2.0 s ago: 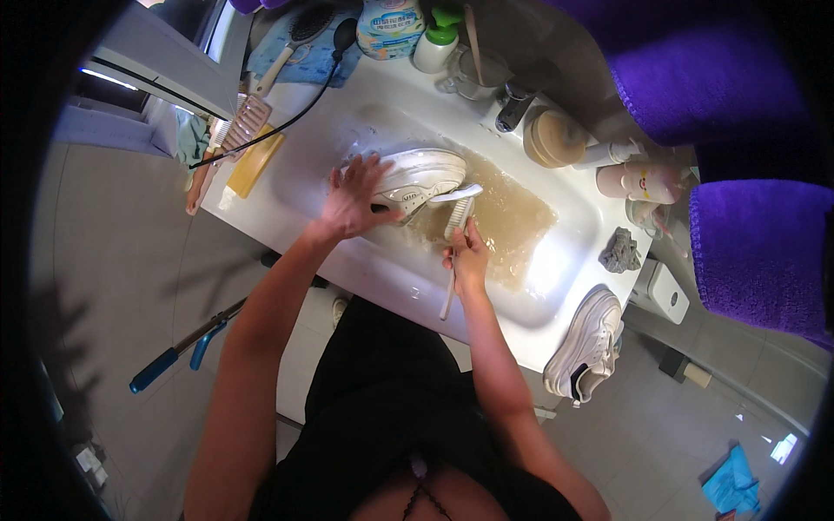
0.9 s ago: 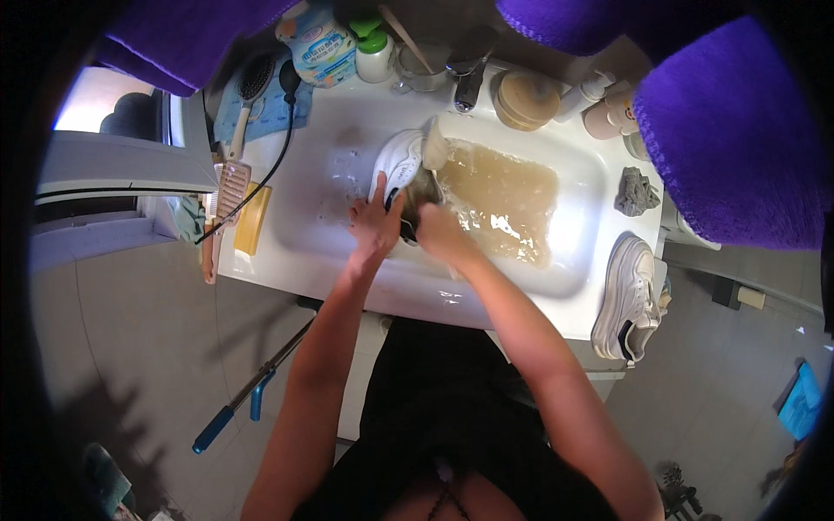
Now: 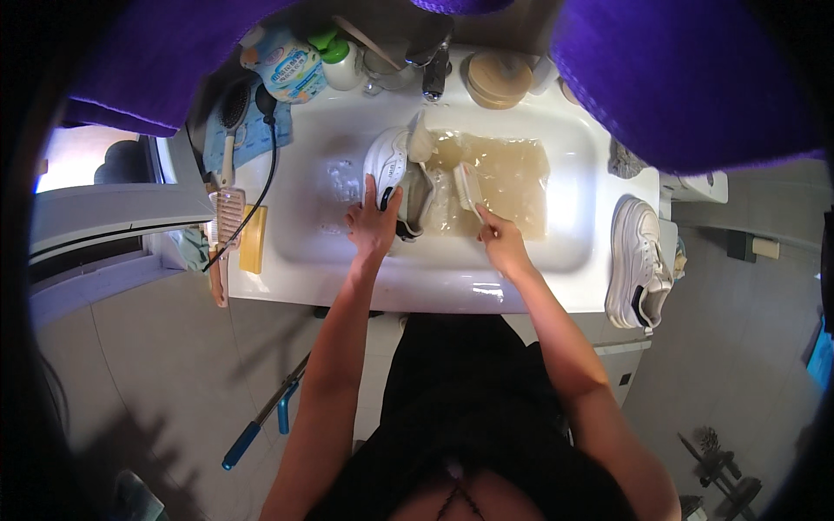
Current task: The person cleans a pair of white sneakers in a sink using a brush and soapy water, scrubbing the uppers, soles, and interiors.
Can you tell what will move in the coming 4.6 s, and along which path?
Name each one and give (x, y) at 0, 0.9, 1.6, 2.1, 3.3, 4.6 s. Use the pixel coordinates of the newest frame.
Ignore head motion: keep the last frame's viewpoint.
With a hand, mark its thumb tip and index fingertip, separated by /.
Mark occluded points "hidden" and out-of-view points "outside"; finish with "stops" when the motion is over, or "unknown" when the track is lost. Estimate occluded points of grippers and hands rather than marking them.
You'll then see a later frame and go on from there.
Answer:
white sneaker with black heel trim: (399, 180) (406, 175) (431, 173) (434, 171) (440, 183) (386, 178)
long-handled cream scrub brush: (473, 202) (436, 192) (442, 202) (442, 179) (459, 182) (496, 202)
left hand: (401, 194)/(368, 178) (421, 200)/(382, 173) (435, 216)/(394, 185) (435, 216)/(405, 186) (413, 199)/(403, 184) (365, 198)/(391, 186)
right hand: (485, 235)/(478, 208) (436, 215)/(427, 212) (452, 235)/(448, 206) (443, 214)/(448, 184) (461, 213)/(466, 178) (502, 236)/(500, 207)

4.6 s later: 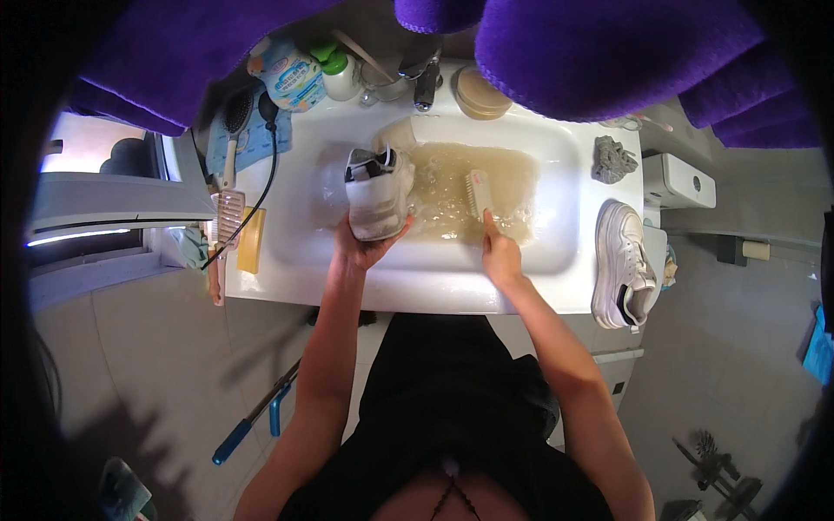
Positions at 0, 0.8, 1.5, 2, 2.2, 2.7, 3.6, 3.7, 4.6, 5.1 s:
white sneaker with black heel trim: (379, 186) (353, 196) (369, 202) (367, 207) (388, 198) (377, 189) (386, 185) (385, 185) (380, 194) (386, 192)
long-handled cream scrub brush: (483, 208) (384, 204) (399, 211) (475, 203) (461, 207) (442, 164) (452, 180) (452, 163) (430, 189) (476, 212)
left hand: (358, 203)/(384, 193) (354, 225)/(344, 220) (373, 243)/(342, 216) (363, 161)/(342, 152) (400, 154)/(386, 151) (428, 153)/(424, 168) (440, 153)/(432, 162) (437, 148)/(432, 157) (421, 141)/(429, 154) (431, 174)/(424, 167)
right hand: (489, 241)/(487, 213) (391, 235)/(389, 212) (416, 233)/(412, 209) (464, 225)/(467, 208) (461, 230)/(463, 209) (434, 190)/(441, 165) (441, 211)/(447, 186) (444, 192)/(450, 169) (436, 220)/(441, 192) (481, 227)/(483, 207)

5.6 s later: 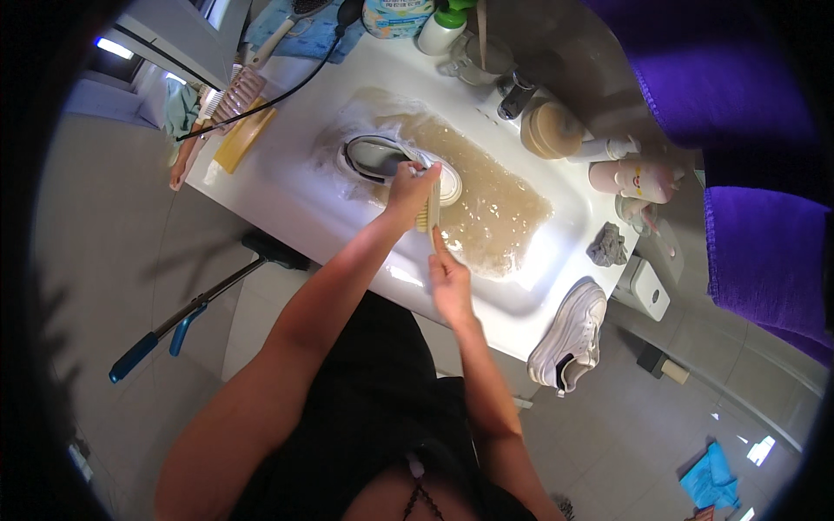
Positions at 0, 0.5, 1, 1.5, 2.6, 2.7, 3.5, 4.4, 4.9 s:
long-handled cream scrub brush: (433, 221) (426, 202) (468, 218) (411, 218) (415, 206) (423, 198) (462, 196) (401, 197) (472, 213)
left hand: (432, 162)/(426, 170) (411, 165)/(421, 172) (409, 167)/(425, 167) (404, 166)/(423, 171) (406, 162)/(428, 169) (406, 162)/(427, 170) (409, 184)/(407, 176) (393, 161)/(405, 160) (396, 151)/(417, 155)
right hand: (435, 255)/(442, 224) (422, 242)/(430, 212) (461, 249)/(471, 226) (407, 252)/(418, 221) (413, 244)/(421, 213) (414, 242)/(423, 212) (455, 225)/(464, 203) (400, 244)/(406, 210) (465, 236)/(472, 213)

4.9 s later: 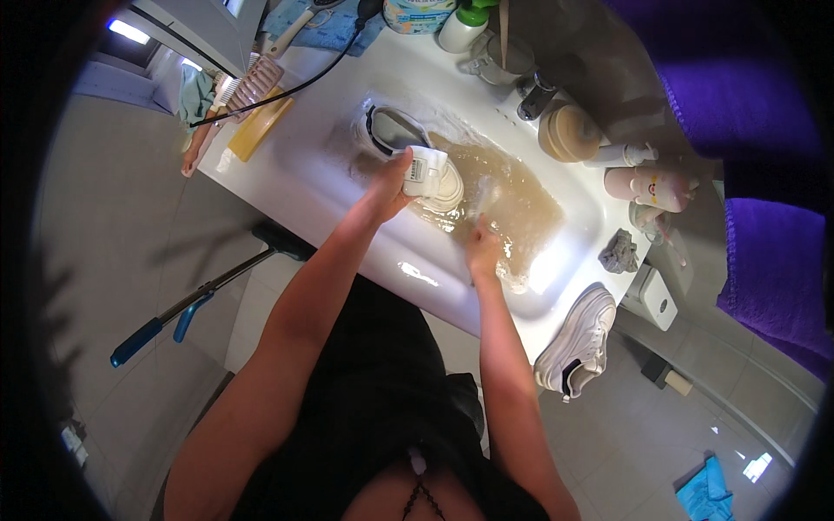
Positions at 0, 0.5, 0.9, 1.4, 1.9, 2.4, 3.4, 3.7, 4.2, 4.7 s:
white sneaker with black heel trim: (414, 158) (409, 155) (401, 151) stops
long-handled cream scrub brush: (483, 212) (458, 151) (460, 215) (436, 210) (427, 202) (421, 179) (439, 213) (468, 201) (457, 209) (483, 235)
left hand: (408, 147)/(429, 153) (409, 148)/(407, 161) (403, 121)/(394, 116) (404, 148)/(395, 131) (402, 145)/(396, 136) (399, 140)/(399, 135) (406, 144)/(400, 134) (407, 143)/(401, 133) (402, 140)/(399, 131) (407, 145)/(397, 126)
right hand: (476, 235)/(483, 212) (452, 181)/(463, 156) (455, 244)/(464, 218) (435, 248)/(442, 217) (432, 241)/(437, 205) (426, 219)/(429, 185) (451, 249)/(447, 218) (465, 223)/(471, 200) (458, 242)/(460, 212) (476, 273)/(487, 242)

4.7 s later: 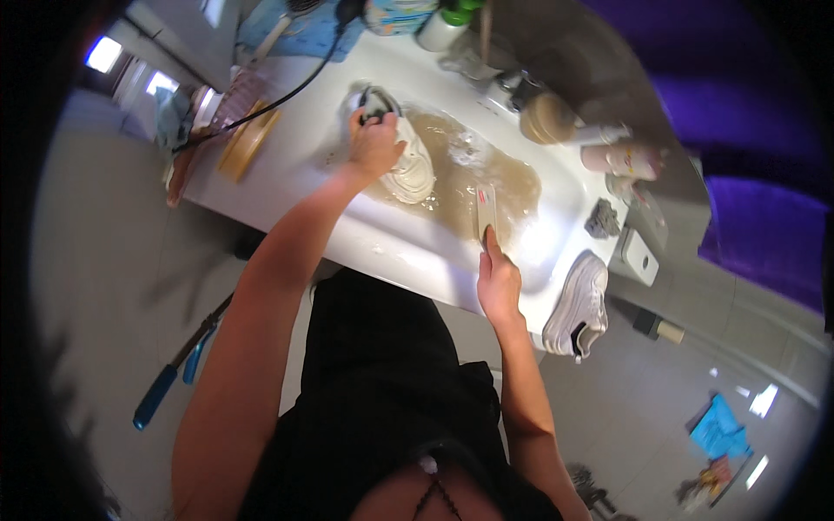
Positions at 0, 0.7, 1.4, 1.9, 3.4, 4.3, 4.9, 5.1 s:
white sneaker with black heel trim: (395, 148) (418, 159) (418, 159) (403, 151) (389, 141) stops
white sneaker with black heel trim: (577, 306) (577, 306) (573, 299) (572, 302) (459, 196) (458, 201) (463, 202) (465, 195)
long-handled cream scrub brush: (487, 223) (586, 282) (600, 295) (604, 300) (498, 180) (497, 162) (502, 162) (448, 203)
left hand: (400, 143)/(390, 126) (512, 267)/(505, 229) (479, 217)/(470, 192) (391, 168)/(399, 122) (449, 226)/(421, 192) (448, 224)/(425, 190) (456, 215)/(430, 193) (447, 201)/(425, 195)
right hand: (485, 259)/(492, 228) (574, 312)/(588, 288) (580, 316)/(601, 296) (581, 323)/(603, 299) (496, 195)/(508, 176) (503, 178)/(507, 156) (495, 183)/(499, 155) (460, 221)/(460, 187)

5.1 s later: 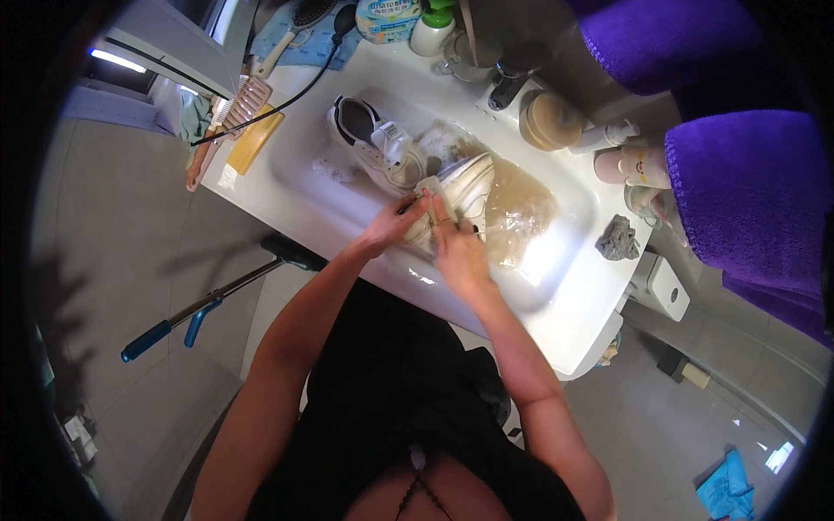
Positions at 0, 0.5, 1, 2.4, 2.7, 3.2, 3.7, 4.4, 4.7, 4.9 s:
white sneaker with black heel trim: (457, 201) (465, 203) (491, 185) (451, 185) (428, 186) (423, 184) (448, 197) (455, 198) stops
long-handled cream scrub brush: (435, 207) (510, 199) (485, 226) (486, 233) (432, 217) (433, 207) (495, 211) (505, 185) (502, 216) (491, 208)
left hand: (430, 204)/(420, 199) (449, 207)/(441, 202) (467, 190)/(483, 201) (425, 202)/(458, 207) (395, 193)/(389, 189) (413, 216)/(394, 197) (418, 237)/(408, 197) (416, 234)/(413, 191) (456, 218)/(445, 197) (466, 186)/(463, 187)
right hand: (449, 227)/(446, 191) (511, 205)/(517, 182) (477, 251)/(494, 218) (481, 239)/(490, 220) (432, 238)/(445, 204) (435, 229)/(448, 198) (491, 212)/(502, 193) (504, 197)/(511, 175) (502, 222)/(511, 204) (486, 219)/(498, 200)

